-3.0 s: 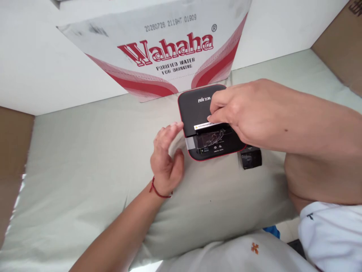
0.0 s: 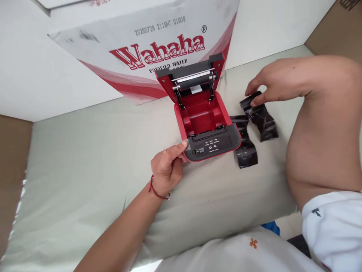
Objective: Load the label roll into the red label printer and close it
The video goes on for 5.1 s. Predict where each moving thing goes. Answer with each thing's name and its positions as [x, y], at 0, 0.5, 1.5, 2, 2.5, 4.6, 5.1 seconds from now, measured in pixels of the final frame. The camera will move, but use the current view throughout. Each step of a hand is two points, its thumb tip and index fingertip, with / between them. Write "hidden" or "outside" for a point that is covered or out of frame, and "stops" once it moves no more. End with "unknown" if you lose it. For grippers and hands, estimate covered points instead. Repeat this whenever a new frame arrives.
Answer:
black label roll with white core: [252, 103] [243, 104] stops
black label roll with white core: [240, 122] [236, 118] [212, 117] [198, 117] [197, 120] [206, 145] [206, 145]
left hand: [177, 154]/[185, 144] [177, 154]/[186, 142] [180, 153]/[185, 143] [177, 153]/[185, 139] [182, 155]/[199, 149] [176, 148]/[184, 147] [179, 143]/[185, 149]
right hand: [252, 103]/[248, 98] [240, 120]/[240, 123] unknown

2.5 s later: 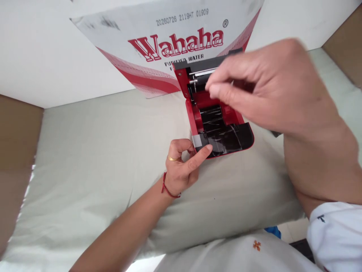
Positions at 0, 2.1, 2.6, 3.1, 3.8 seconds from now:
black label roll with white core: [211, 117] [217, 143] [217, 143] [217, 143] [211, 115]
left hand: [193, 152]/[213, 147] [187, 144]/[197, 144] [191, 139]/[197, 146] [190, 142]/[199, 147] [190, 147]/[202, 140]

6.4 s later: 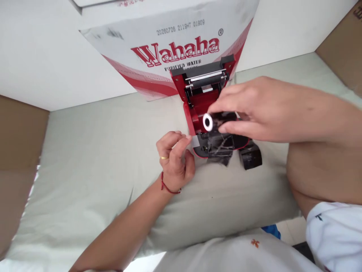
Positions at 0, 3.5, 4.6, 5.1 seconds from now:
black label roll with white core: hidden [209, 122] [248, 130] [265, 134]
black label roll with white core: [251, 156] [251, 156] [251, 156] [243, 119]
left hand: [189, 150]/[194, 137] [185, 150]/[198, 141] [189, 151]/[186, 134] [185, 150]/[192, 136]

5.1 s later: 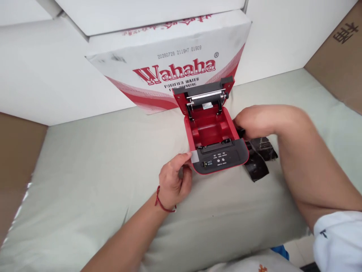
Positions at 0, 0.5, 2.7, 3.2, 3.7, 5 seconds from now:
black label roll with white core: [242, 133] [215, 136] [216, 155] [216, 155] hidden [276, 119]
left hand: [185, 165]/[192, 152] [182, 164]/[185, 149] [181, 161]/[194, 159] [177, 162]/[196, 158] [178, 163]/[197, 156] [188, 162]/[197, 151]
right hand: [238, 131]/[243, 132] [221, 135]/[212, 131] [237, 153]/[241, 160] unknown

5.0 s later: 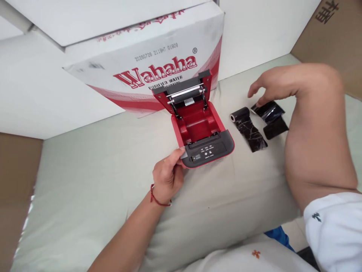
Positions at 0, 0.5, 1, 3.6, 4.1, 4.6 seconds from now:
black label roll with white core: [240, 116] [245, 117] [197, 129] [206, 150] [206, 150] [197, 131]
left hand: [179, 160]/[185, 148] [178, 161]/[186, 147] [178, 164]/[184, 152] stops
right hand: [260, 99]/[254, 95] [249, 108]/[246, 112] [204, 128]/[199, 128] unknown

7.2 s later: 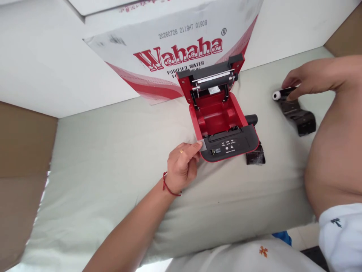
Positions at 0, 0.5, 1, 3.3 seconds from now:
black label roll with white core: hidden [273, 86] [235, 136] [222, 142]

